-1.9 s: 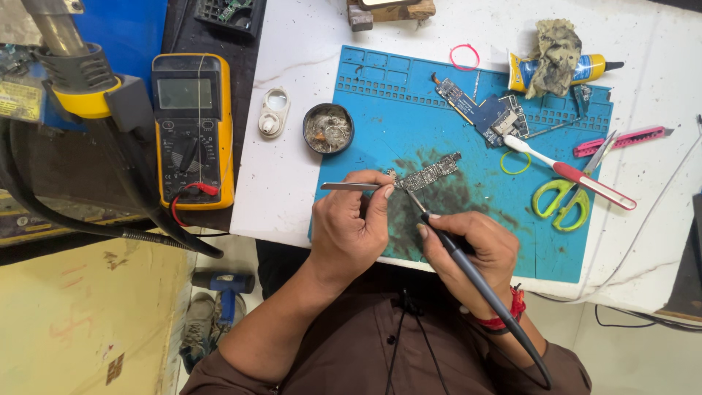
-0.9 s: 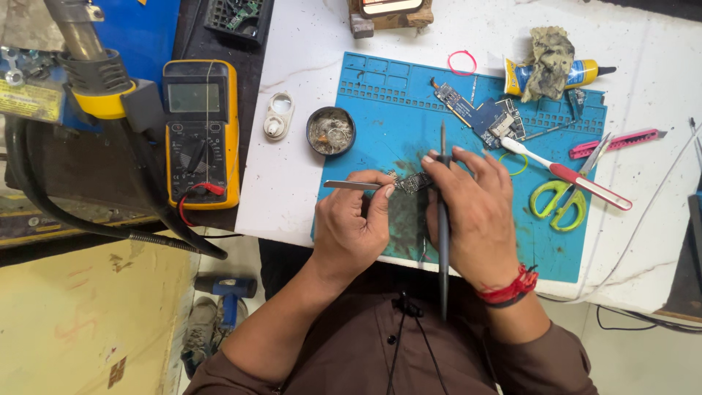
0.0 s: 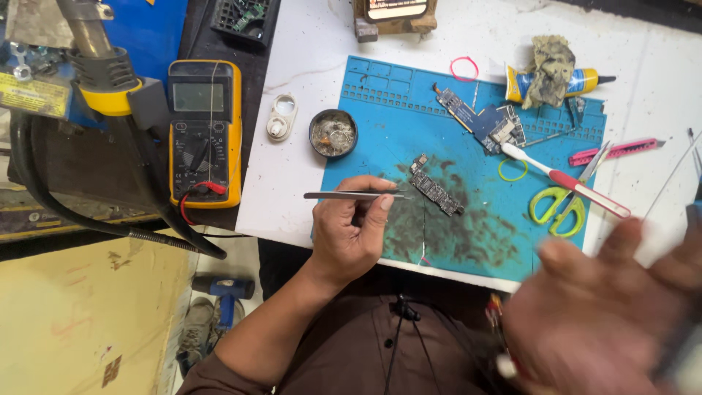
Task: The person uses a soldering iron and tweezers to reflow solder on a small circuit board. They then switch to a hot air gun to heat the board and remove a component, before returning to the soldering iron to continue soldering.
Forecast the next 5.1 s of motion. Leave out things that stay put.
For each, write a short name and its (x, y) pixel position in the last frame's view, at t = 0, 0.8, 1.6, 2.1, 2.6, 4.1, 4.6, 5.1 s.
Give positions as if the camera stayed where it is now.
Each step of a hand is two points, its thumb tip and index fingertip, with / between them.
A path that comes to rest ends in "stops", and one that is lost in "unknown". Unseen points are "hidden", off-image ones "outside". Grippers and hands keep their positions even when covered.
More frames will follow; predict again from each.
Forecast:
soldering iron: (682, 342) hidden (465, 232) (455, 241) (480, 263) (476, 260) stops
right hand: (556, 228)/(560, 197) (528, 243)/(518, 222) (440, 199)/(458, 176) (432, 212)/(445, 190) (445, 218)/(456, 210) (436, 223)/(447, 219) (431, 221)/(442, 215) (430, 222)/(441, 216)

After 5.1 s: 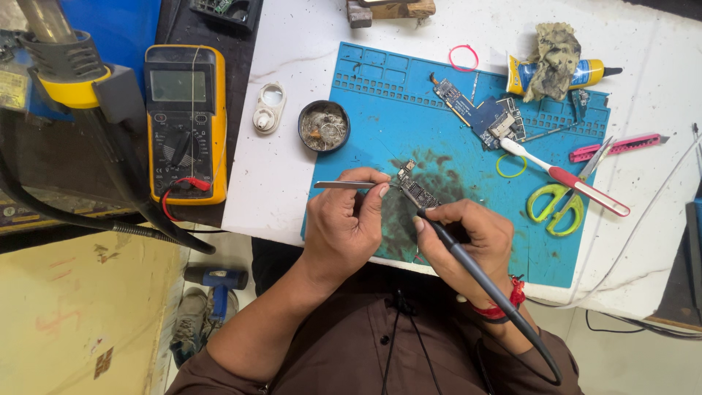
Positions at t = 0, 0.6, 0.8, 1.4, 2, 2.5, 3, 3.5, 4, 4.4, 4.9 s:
soldering iron: (465, 260) (464, 260) (465, 259) (465, 261) (482, 253) (464, 258) stops

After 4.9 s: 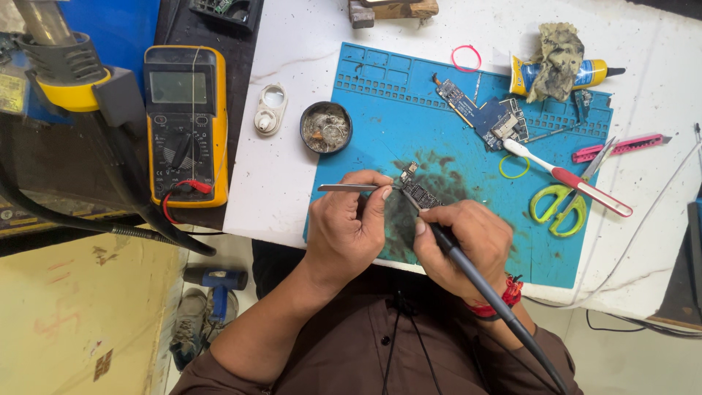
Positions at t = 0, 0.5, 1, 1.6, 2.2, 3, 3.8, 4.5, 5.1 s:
soldering iron: (464, 263) (443, 241) (445, 233) (460, 221) (456, 229) (461, 277) (459, 278) stops
small narrow circuit board: (419, 193) (414, 191) (405, 190) (423, 175) stops
right hand: (421, 222)/(429, 215) (421, 209)/(428, 182) (440, 210)/(423, 178) (442, 186)/(459, 157) (448, 190)/(454, 169) (423, 233)/(438, 227) (421, 232)/(433, 225) stops

